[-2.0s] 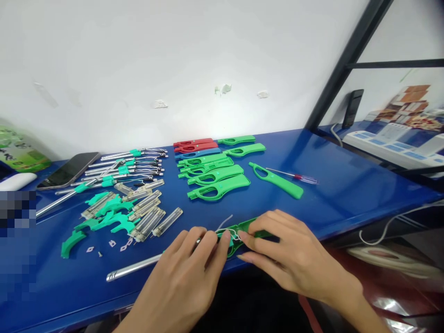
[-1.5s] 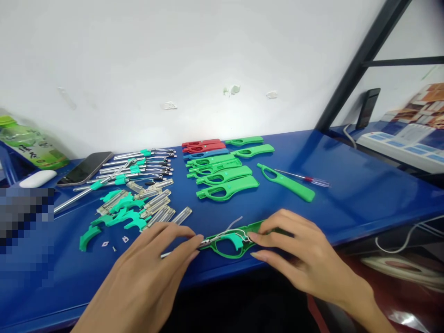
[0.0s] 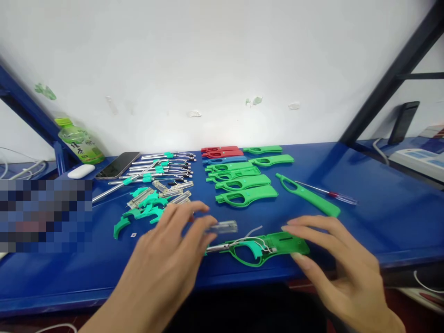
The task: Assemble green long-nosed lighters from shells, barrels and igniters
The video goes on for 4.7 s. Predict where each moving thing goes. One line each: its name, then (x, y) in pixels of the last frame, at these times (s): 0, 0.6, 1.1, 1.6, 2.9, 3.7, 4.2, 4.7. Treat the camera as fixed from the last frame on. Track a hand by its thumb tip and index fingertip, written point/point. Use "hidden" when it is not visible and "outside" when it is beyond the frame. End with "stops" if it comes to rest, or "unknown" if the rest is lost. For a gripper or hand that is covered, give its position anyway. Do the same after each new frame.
clear gas tank: (221, 228) (313, 232) (309, 233) (307, 235) (281, 274) (269, 271) (266, 268) (314, 213)
small white plastic lever: (151, 232) (151, 232) (151, 231) (185, 226) (259, 272) (251, 269) (250, 268) (301, 201)
left hand: (206, 232)/(213, 223) (146, 231)/(151, 226) (151, 224)/(150, 231) (179, 226)/(175, 226) (250, 262)/(247, 280) (246, 251)/(219, 275) (246, 251)/(218, 277) (233, 230)/(251, 229)
right hand: (293, 250)/(285, 233) (305, 237)/(299, 233) (301, 235)/(296, 233) (299, 237)/(289, 232) (293, 265)/(273, 264) (290, 258)/(262, 255) (289, 253)/(259, 252) (312, 219)/(298, 207)

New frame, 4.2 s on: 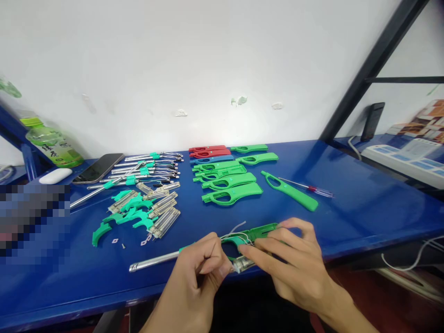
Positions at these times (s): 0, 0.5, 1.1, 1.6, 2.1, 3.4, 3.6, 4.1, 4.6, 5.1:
green lighter body with metal barrel: (233, 242) (233, 242) (239, 243) (240, 243) (241, 244) (242, 243) stops
clear gas tank: (250, 263) (293, 208) (272, 219) (272, 224) (272, 224) (269, 227) (269, 227) (269, 225) (269, 227) (271, 224)
small white plastic lever: (233, 265) (281, 197) (253, 219) (253, 223) (254, 223) hidden hidden hidden hidden (254, 223)
left hand: (229, 249)/(202, 276) (215, 228)/(233, 227) (240, 219)/(243, 230) (241, 223)/(244, 234) (241, 223)/(244, 235) (244, 224)/(246, 234) (243, 224)/(246, 236) (243, 223)/(247, 232) (243, 224)/(248, 236) (237, 233)/(244, 216)
right hand: (270, 247)/(242, 248) (290, 213)/(278, 202) (270, 222)/(261, 218) (271, 226)/(261, 222) (271, 227)/(261, 221) (272, 230)/(258, 223) (272, 232)/(258, 224) (275, 229)/(260, 220) (279, 229)/(260, 223) (274, 226)/(262, 221)

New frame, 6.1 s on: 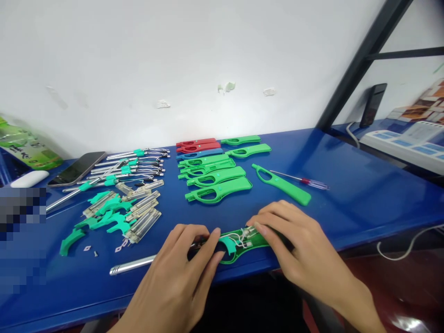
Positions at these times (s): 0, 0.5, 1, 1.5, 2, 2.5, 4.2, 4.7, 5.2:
green lighter body with metal barrel: (226, 247) (228, 247) (229, 247) (230, 243) (228, 244) (225, 243) (215, 248) (220, 247) (221, 248)
green shell cover half: (283, 185) (283, 185) (283, 185) (283, 185) (283, 185) (283, 184) (247, 233) (242, 241) (244, 241)
left hand: (212, 251)/(224, 228) (210, 250)/(228, 235) (201, 263)/(231, 236) (203, 262)/(238, 239) (211, 258)/(239, 239) (223, 259)/(241, 239) (178, 251)/(191, 221) (189, 250)/(204, 234) (176, 261)/(207, 237)
right hand: (259, 225)/(249, 231) (261, 229)/(248, 231) (261, 229)/(250, 232) (265, 228)/(244, 233) (261, 227)/(249, 231) (302, 187)/(290, 182) (274, 241)/(251, 220) (264, 245)/(241, 226) (272, 250)/(243, 228)

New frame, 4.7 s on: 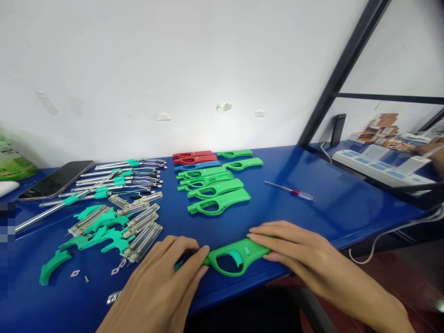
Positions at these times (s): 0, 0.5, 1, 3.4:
green lighter body with metal barrel: (228, 259) (228, 260) (233, 267) (231, 280)
green shell cover half: (247, 252) (248, 252) (250, 260) (251, 274)
left hand: (198, 264)/(211, 247) (181, 279)/(212, 250) (185, 281)/(193, 245) (203, 293)/(222, 274)
right hand: (270, 254)/(247, 236) (275, 258)/(249, 238) (274, 265)/(253, 247) (269, 275)/(254, 261)

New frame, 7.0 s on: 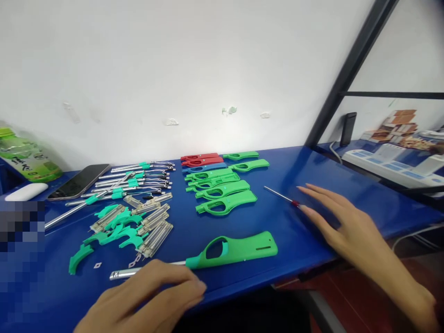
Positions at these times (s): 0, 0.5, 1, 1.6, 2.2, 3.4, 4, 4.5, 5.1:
green lighter body with metal barrel: (215, 253) (215, 253) (215, 253) (215, 253) (215, 253) (210, 251) (207, 258) (203, 258) (201, 256)
green shell cover half: (236, 259) (236, 259) (236, 259) (236, 259) (236, 259) (224, 254) (224, 260) (219, 259) (217, 257)
red and purple handled screwdriver: (293, 203) (329, 190) (367, 192) (322, 194) (317, 202) (322, 208) (309, 211) (300, 206) (294, 205)
right hand: (302, 210)/(296, 192) (340, 202)/(342, 188) (383, 158)/(365, 127) (338, 164)/(324, 138) (333, 180)/(309, 145) (307, 199)/(283, 190) (283, 200)/(285, 201) (260, 209)/(288, 203) (258, 207)/(266, 208)

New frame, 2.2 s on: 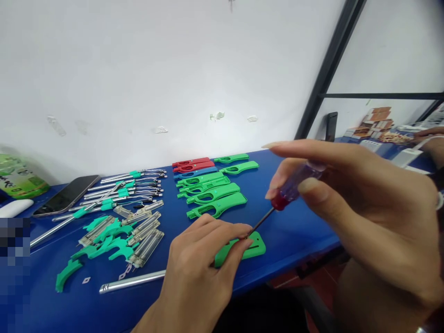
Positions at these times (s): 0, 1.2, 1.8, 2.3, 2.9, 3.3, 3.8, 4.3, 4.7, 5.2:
green lighter body with metal barrel: (219, 256) (203, 256) (200, 263) (195, 264) (192, 262) (192, 261) (193, 261) (201, 259) stops
green shell cover half: (241, 256) (220, 258) (219, 265) (214, 264) (211, 262) (212, 261) (212, 261) (234, 255) (228, 258) (228, 258)
red and purple handled screwdriver: (277, 204) (280, 210) (272, 212) (265, 208) (261, 208) (262, 209) (272, 210) (260, 211) (251, 212) (256, 213)
left hand: (245, 234)/(252, 233) (257, 240)/(261, 233) (250, 252)/(253, 234) (246, 253)/(248, 236) (242, 250)/(246, 237) (242, 249)/(245, 236) (242, 250)/(245, 237) (245, 234)/(250, 218) (250, 225)/(259, 226) (246, 227)/(255, 228)
right hand: (292, 183)/(268, 154) (280, 200)/(258, 193) (261, 202)/(263, 203) (240, 213)/(267, 205) (238, 211)/(247, 210) (253, 196)/(242, 198) (239, 211)/(277, 207) (219, 189)/(268, 200) (240, 194)/(242, 195) (241, 197)/(244, 197)

